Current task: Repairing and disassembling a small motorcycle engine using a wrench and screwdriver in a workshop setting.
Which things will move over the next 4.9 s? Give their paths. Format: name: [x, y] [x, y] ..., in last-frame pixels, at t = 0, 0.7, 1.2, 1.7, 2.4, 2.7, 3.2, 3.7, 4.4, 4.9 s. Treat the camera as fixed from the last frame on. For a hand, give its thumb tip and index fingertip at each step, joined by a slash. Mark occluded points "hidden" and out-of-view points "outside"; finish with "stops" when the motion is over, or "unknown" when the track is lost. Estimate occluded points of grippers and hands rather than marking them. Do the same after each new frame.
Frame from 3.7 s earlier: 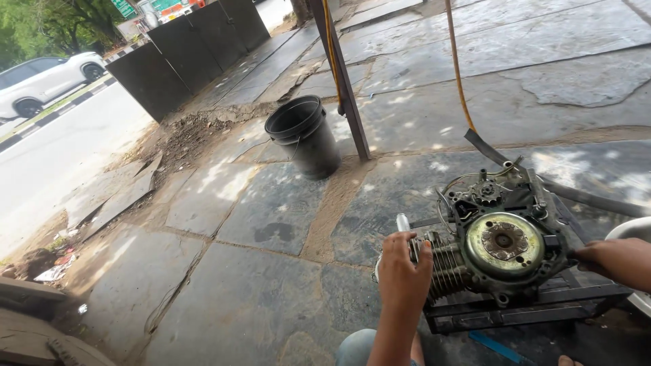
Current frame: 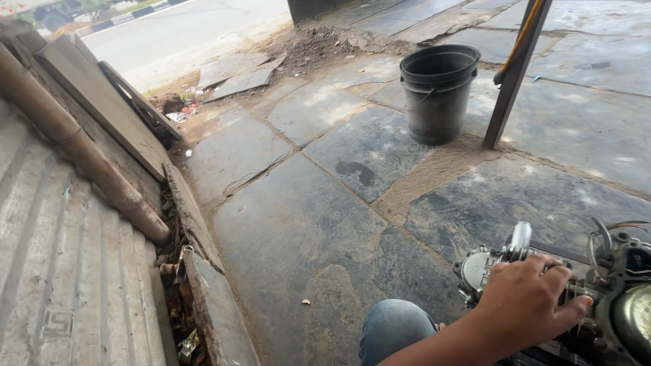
left hand: [586, 308]/[562, 275] [615, 307]/[585, 277] [624, 314]/[602, 285] [631, 343]/[615, 310] [631, 345]/[615, 308] [628, 342]/[612, 307] [620, 340]/[606, 303] [589, 334]/[576, 301] outside outside

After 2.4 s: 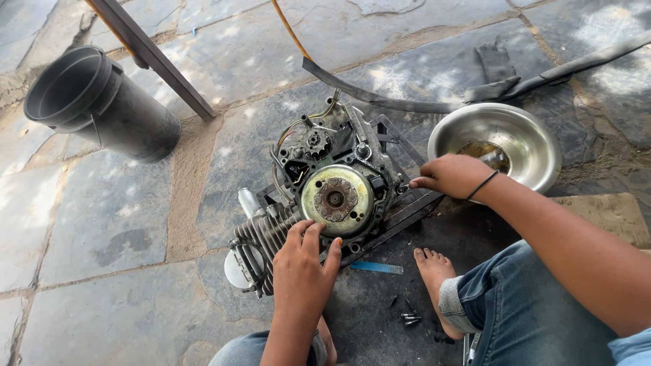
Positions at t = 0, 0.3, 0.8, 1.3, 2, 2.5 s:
silver metal wrench: [453, 171] [452, 167] [443, 162] [452, 204] hidden hidden
left hand: [338, 241]/[318, 223] [336, 240]/[317, 223] [334, 242]/[313, 223] [325, 252]/[306, 235] [402, 225]/[401, 201] [409, 219]/[413, 199]
right hand: [410, 183]/[426, 182] [408, 182]/[424, 180] [415, 184]/[418, 178] [421, 193]/[426, 202] [418, 187]/[417, 185] [415, 180]/[410, 177]

